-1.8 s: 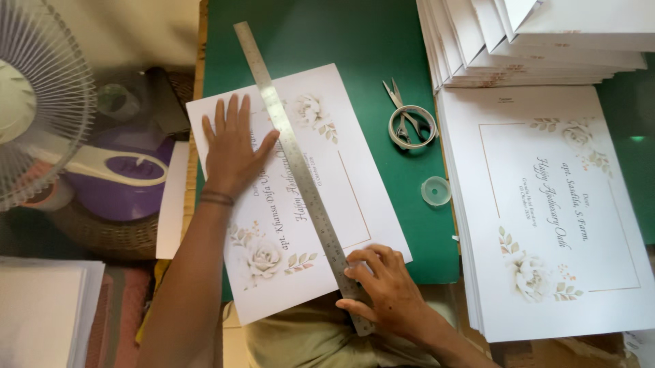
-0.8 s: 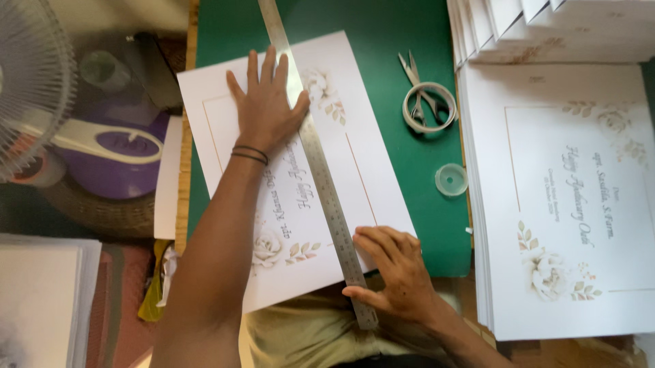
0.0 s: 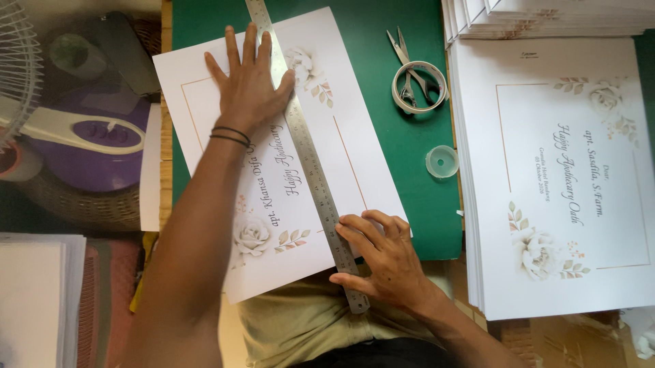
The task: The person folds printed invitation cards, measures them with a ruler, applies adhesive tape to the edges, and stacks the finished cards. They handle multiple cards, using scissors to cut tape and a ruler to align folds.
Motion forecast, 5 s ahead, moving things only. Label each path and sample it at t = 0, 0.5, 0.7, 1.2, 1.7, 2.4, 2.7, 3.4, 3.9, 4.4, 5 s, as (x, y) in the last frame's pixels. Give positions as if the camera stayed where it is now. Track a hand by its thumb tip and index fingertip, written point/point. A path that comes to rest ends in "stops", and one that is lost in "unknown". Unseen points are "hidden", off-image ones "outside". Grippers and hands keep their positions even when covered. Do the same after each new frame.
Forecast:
white floral invitation card (Khansa): (283, 153) (287, 157) (287, 160) (291, 163) (290, 157) (272, 167) (289, 159) (260, 168) (267, 162) stops
long steel ruler: (305, 145) (304, 140) (303, 143) (299, 140) (300, 137) (293, 140) (294, 178) (286, 129) (301, 151) stops
small clear round plastic cap: (442, 162) (442, 162) (442, 162) (442, 162) (442, 162) (442, 162) (442, 162) (442, 162) (435, 178) (292, 57) (369, 257)
left hand: (293, 78)/(265, 37) (314, 173)/(280, 78) (314, 175)/(282, 82) (313, 175)/(284, 95) (313, 169)/(290, 109) (317, 153)/(278, 81) (285, 128)/(255, 89) (277, 131)/(239, 81) (335, 194)/(311, 123) (337, 205)/(295, 125) (339, 209)/(296, 123)
right hand: (331, 280)/(341, 229) (360, 271)/(383, 215) (389, 267)/(399, 231) (445, 218)/(425, 191) (305, 6)/outside (353, 301)/(365, 252) (378, 325)/(359, 269) (356, 274)/(356, 233) (432, 203)/(421, 181) (296, 62)/(291, 64) (380, 266)/(366, 251)

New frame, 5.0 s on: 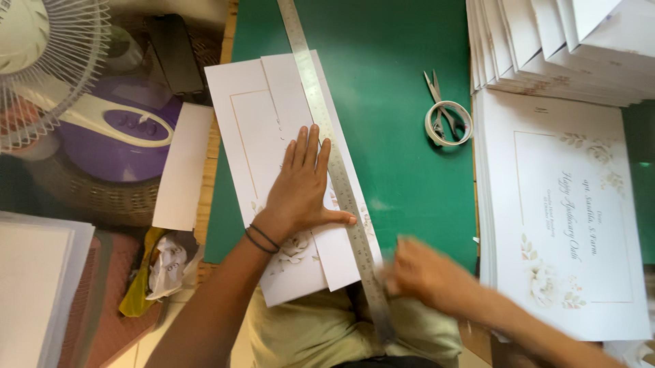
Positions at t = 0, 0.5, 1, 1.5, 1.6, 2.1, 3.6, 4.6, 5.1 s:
white floral invitation card (Khansa): (293, 176) (292, 171) (399, 266) (297, 206) (294, 207) (290, 178) (279, 171) (298, 180) (295, 185)
long steel ruler: (335, 169) (373, 175) (432, 186) (405, 157) (395, 150) (341, 159) (334, 163) stops
small clear round plastic cap: (384, 274) (456, 193) stops
left hand: (356, 225)/(324, 140) (370, 278)/(361, 192) (534, 366)/(513, 292) (275, 130)/(239, 90) (287, 136)/(253, 92) (295, 81)/(262, 47) (314, 94)/(292, 50) (338, 190)/(313, 105) (338, 187)/(315, 106)
right hand: (391, 284)/(379, 268) (361, 345)/(364, 333) (438, 325)/(420, 267) (423, 288)/(431, 240) (428, 287)/(423, 237) (358, 297)/(361, 244) (347, 291)/(359, 240) (428, 261)/(396, 231) (319, 20)/(311, 34)

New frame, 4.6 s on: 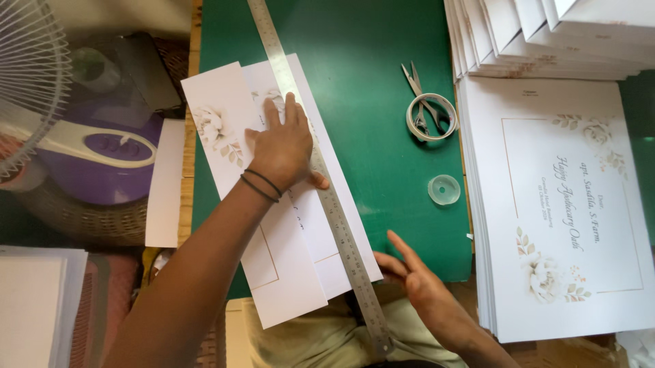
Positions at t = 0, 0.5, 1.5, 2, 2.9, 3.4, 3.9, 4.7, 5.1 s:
white floral invitation card (Khansa): (283, 189) (281, 193) (282, 192) (270, 192) (266, 186) (279, 188) (281, 209) (597, 257) outside
long steel ruler: (317, 169) (319, 173) (345, 137) (316, 163) (312, 183) (320, 181) (348, 186) (370, 180) (370, 180)
small clear round plastic cap: (444, 190) (444, 190) (444, 190) (444, 190) (275, 34) (382, 300) (439, 203) stops
left hand: (326, 195)/(295, 110) (325, 192)/(298, 111) (332, 190)/(308, 116) (333, 195)/(306, 120) (330, 224)/(293, 143) (336, 223)/(303, 137) (355, 268)/(326, 190) (359, 336)/(355, 301) (344, 318)/(341, 292)
right hand: (416, 267)/(387, 234) (290, 25)/(289, 37) (427, 275)/(424, 244) (381, 291)/(375, 250) (274, 52)/(274, 46) (390, 306)/(383, 294) (364, 336)/(367, 322) (518, 352)/(488, 366) (569, 336)/(545, 337)

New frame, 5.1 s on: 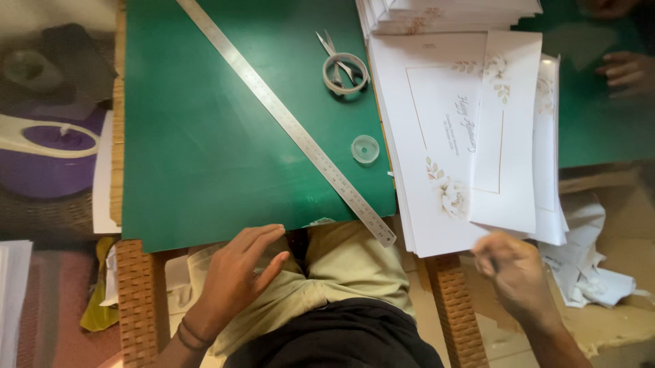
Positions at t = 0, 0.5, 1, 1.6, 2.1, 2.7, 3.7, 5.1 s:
roll of white adhesive tape: (345, 74) (345, 74) (345, 74) (345, 74) (345, 74) (345, 74) (345, 74) (325, 237)
white floral invitation card (Sasdila): (450, 138) (450, 138) (450, 138) (454, 129) (453, 131) (463, 135) (174, 253) (179, 225)
left hand: (286, 255)/(280, 231) (325, 342)/(318, 324) (326, 303)/(315, 298) (305, 263)/(299, 255) (295, 254)/(293, 240) (291, 252)/(289, 234) (41, 292)/(56, 294) (97, 200)/(80, 182)
right hand: (484, 243)/(469, 251) (427, 264)/(401, 237) (433, 264)/(419, 246) (422, 255)/(414, 236) (425, 259)/(407, 242) (466, 237)/(465, 208) (361, 146)/(358, 131) (343, 266)/(336, 259)

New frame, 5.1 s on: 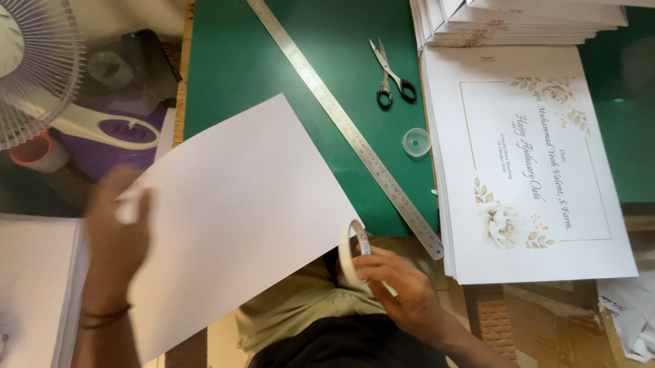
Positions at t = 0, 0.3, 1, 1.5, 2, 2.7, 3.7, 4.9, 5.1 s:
roll of white adhesive tape: (354, 252) (352, 270) (379, 270) (380, 270) (381, 271) (380, 266) (351, 201) (355, 209) (349, 211)
black-handled scissors: (388, 74) (388, 74) (388, 74) (388, 74) (388, 74) (388, 74) (376, 77) (403, 206) (407, 158)
left hand: (153, 196)/(142, 178) (332, 218)/(341, 225) (277, 94)/(274, 95) (276, 96)/(273, 96) (274, 95)/(264, 92) (318, 177)/(325, 168) (338, 196)/(341, 222) (343, 198)/(340, 210) (341, 201)/(338, 206)
right hand: (369, 283)/(363, 276) (366, 288)/(361, 285) (379, 262)/(375, 251) (380, 257)/(377, 250) (377, 260)/(375, 255) (370, 261)/(369, 252) (376, 103)/(391, 89) (428, 202)/(402, 194) (433, 164)/(403, 149)

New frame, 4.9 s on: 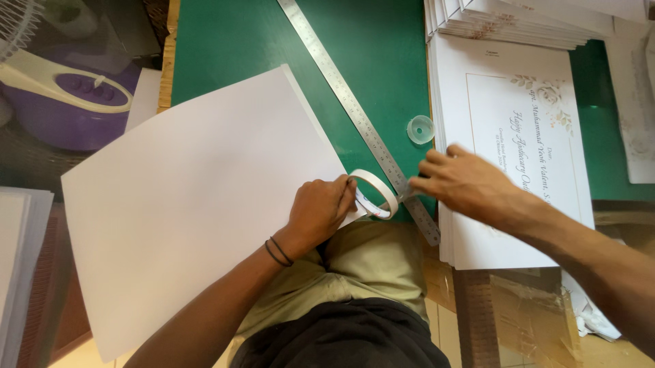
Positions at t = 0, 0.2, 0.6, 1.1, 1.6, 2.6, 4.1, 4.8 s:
roll of white adhesive tape: (372, 194) (366, 197) (368, 203) (432, 185) (381, 218) (381, 249) (378, 242) (383, 235)
black-handled scissors: (411, 194) (423, 145) (387, 71) (393, 69) stops
white floral invitation card (Sasdila): (210, 204) (207, 202) (221, 208) (221, 206) (217, 208) (226, 200) (221, 198) (229, 203)
left hand: (355, 182)/(349, 193) (352, 184)/(347, 190) (356, 190)/(354, 187) (372, 218)/(372, 191) (359, 223)/(351, 213) (294, 61)/(292, 65) (295, 57)/(284, 44) (363, 230)/(368, 212)
right hand: (438, 192)/(412, 182) (449, 153)/(420, 134) (390, 94)/(398, 79) (418, 211)/(404, 218) (366, 246)/(363, 232) (376, 255)/(378, 237) (378, 240)/(372, 226) (377, 231)/(375, 216)

